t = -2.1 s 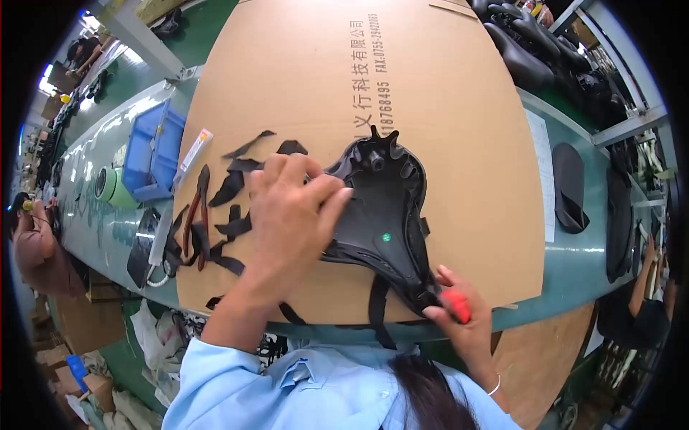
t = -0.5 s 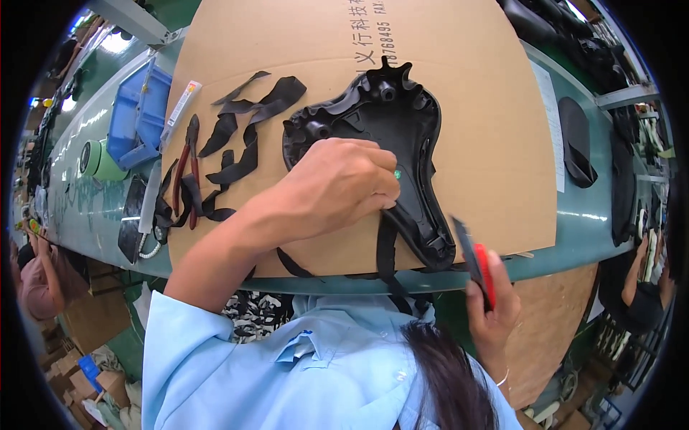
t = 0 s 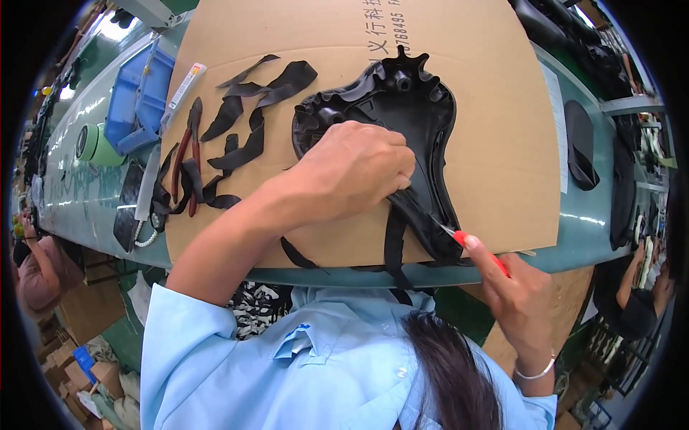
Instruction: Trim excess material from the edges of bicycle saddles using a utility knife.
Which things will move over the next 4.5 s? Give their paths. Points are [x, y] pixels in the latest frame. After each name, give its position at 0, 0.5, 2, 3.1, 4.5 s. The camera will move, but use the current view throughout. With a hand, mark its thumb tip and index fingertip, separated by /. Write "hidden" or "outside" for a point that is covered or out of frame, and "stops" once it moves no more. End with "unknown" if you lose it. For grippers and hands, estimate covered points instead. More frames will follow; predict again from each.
red utility knife: [474, 247] [463, 255] [452, 176] [476, 156] [467, 215]
black bicycle saddle: [393, 134] [379, 177] [355, 148] [348, 171] [369, 163]
left hand: [401, 179]/[394, 174] [438, 188]/[428, 178] [409, 171]/[404, 171] [420, 148]/[412, 151] [414, 144]/[392, 153]
right hand: [488, 276]/[474, 236] [470, 269]/[480, 225] [483, 210]/[473, 155] [485, 172]/[459, 134] [470, 243]/[466, 197]

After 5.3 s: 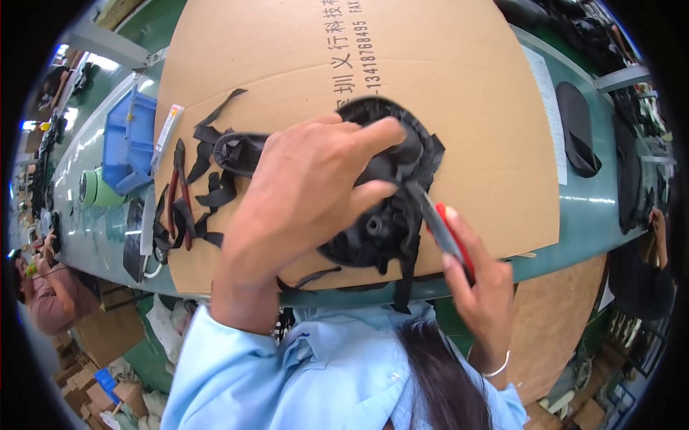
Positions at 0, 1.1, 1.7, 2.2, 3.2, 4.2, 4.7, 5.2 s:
red utility knife: [444, 231] [457, 194] [476, 285] [463, 269] [446, 205] [520, 30] [563, 36] [566, 40]
black bicycle saddle: [361, 183] [376, 257] [386, 251] [390, 257] [362, 256] outside stops
black bicycle saddle: hidden hidden hidden hidden hidden outside [442, 24] [442, 24]
black bicycle saddle: hidden hidden hidden hidden hidden outside [528, 14] [507, 134]
long black strip of cover material: [409, 161] [350, 168] [357, 103] [348, 222] [271, 188] hidden hidden hidden
left hand: [379, 170]/[378, 144] [354, 148]/[376, 177] unknown
right hand: [447, 260]/[455, 211] [479, 215]/[451, 177] [468, 313]/[484, 264] [475, 308]/[473, 261] [412, 244]/[446, 196] [527, 32]/[510, 21] [544, 25]/[552, 36] [561, 31]/[552, 25]

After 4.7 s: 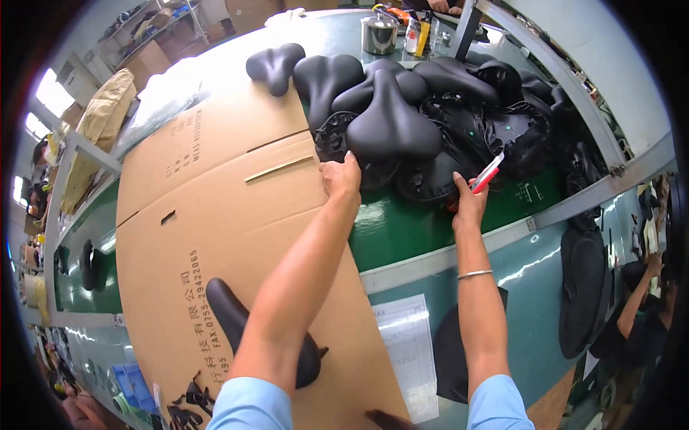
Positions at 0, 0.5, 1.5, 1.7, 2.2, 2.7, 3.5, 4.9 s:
red utility knife: [487, 174] [447, 290] [488, 226] [398, 322] [539, 163] [514, 163] [387, 369] [454, 318]
black bicycle saddle: [390, 124] [268, 265] [238, 279] [238, 279] [238, 279] hidden hidden hidden
black bicycle saddle: [344, 142] [201, 305] [192, 310] [191, 311] hidden hidden hidden hidden
black bicycle saddle: [431, 174] [364, 403] [364, 403] [364, 403] [364, 403] [364, 403] [364, 403] hidden
black bicycle saddle: [325, 82] [325, 82] [361, 110] [182, 218] [146, 286] [146, 286] [146, 286] hidden
black bicycle saddle: hidden [518, 133] [449, 180] [335, 289] [337, 339] [337, 339] hidden hidden
black bicycle saddle: hidden hidden hidden hidden [446, 149] [460, 155] [276, 393] hidden
left hand: [343, 153]/[325, 166] [181, 248]/[193, 232] [311, 170]/[324, 150] [151, 287]/[160, 261] [364, 165]/[328, 131] [382, 166]/[369, 148] [116, 163]/[117, 175] [94, 234]/[97, 212]
right hand: [458, 173]/[472, 179] [441, 275]/[431, 263] [470, 227]/[468, 208] [379, 351]/[363, 310] [529, 157]/[537, 149] [501, 167]/[501, 165] [419, 367]/[359, 323] [433, 350]/[420, 304]

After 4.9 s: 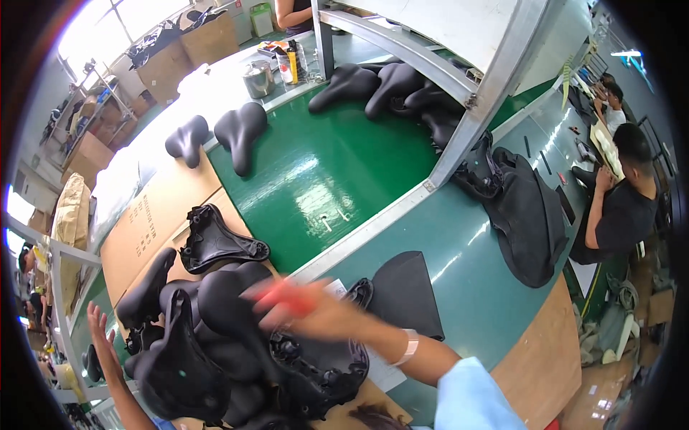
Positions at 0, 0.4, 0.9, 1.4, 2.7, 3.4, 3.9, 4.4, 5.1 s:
red utility knife: [282, 298] [491, 189] [475, 192] [512, 165] [281, 417] outside outside outside outside
black bicycle saddle: hidden hidden hidden hidden [266, 424] outside stops
left hand: [95, 319]/[91, 305] [158, 342]/[152, 338] [155, 346]/[150, 341] [157, 347]/[152, 344] outside outside outside outside outside
right hand: [271, 320]/[253, 294] [483, 183]/[489, 174] [468, 181]/[473, 181] [500, 163]/[508, 161] [279, 422]/[282, 418] outside outside outside outside

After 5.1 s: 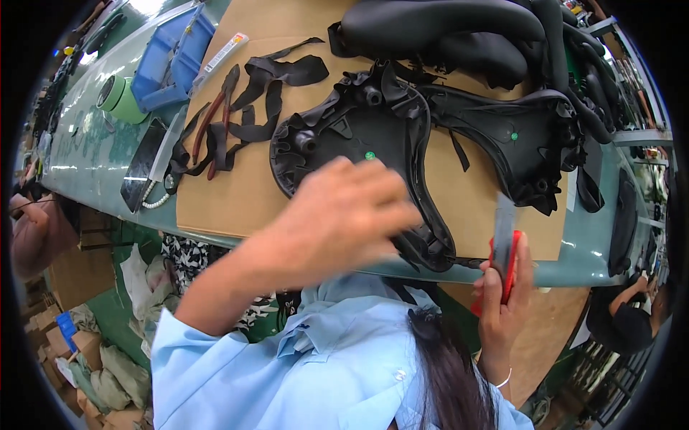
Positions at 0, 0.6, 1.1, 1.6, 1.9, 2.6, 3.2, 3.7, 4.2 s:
red utility knife: [503, 253] [451, 256] [472, 254] [405, 293] [516, 247] [470, 203] [470, 178] [465, 199] [467, 225]
black bicycle saddle: [364, 145] [365, 151] [370, 153] [370, 166] [375, 156] [339, 139] [339, 198] [337, 173] [336, 174]
black bicycle saddle: [515, 140] [515, 140] [515, 140] [515, 140] [515, 140] [515, 140] [523, 168] [532, 161] [532, 161]
left hand: [394, 259]/[400, 240] [389, 203]/[382, 197] [434, 172]/[427, 165] [436, 127]/[430, 129] [396, 367]/[410, 348] [356, 202]/[327, 184] [335, 162]/[367, 137] [415, 189]/[394, 191] [397, 192]/[388, 207]
right hand: [492, 271]/[511, 236] [465, 276]/[435, 244] [483, 256]/[493, 212] [420, 301]/[396, 258] [498, 260]/[514, 215] [457, 227]/[454, 202] [460, 177]/[454, 162] [469, 216]/[476, 176] [471, 245]/[449, 206]

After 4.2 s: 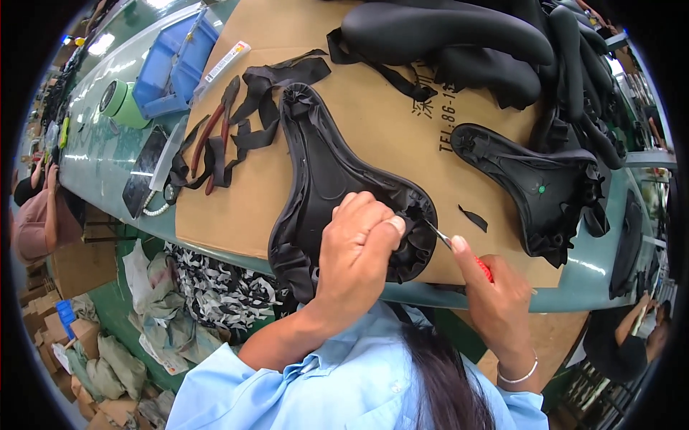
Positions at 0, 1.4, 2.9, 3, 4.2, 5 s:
red utility knife: [468, 256] [456, 228] [442, 248] [438, 255] [457, 299] [537, 223]
black bicycle saddle: [336, 199] [336, 171] [347, 175] [349, 173] [382, 260] outside
long black strip of cover material: hidden hidden [419, 145] [416, 131] [120, 77] [329, 75]
left hand: [397, 222]/[387, 235] [411, 239]/[393, 240] [414, 120]/[381, 122] [411, 104]/[378, 110] [179, 36]/[189, 48] outside
right hand: [471, 275]/[451, 236] [468, 258]/[470, 209] [443, 264]/[445, 213] [439, 270]/[446, 219] [453, 314]/[487, 273] [525, 222]/[548, 205]

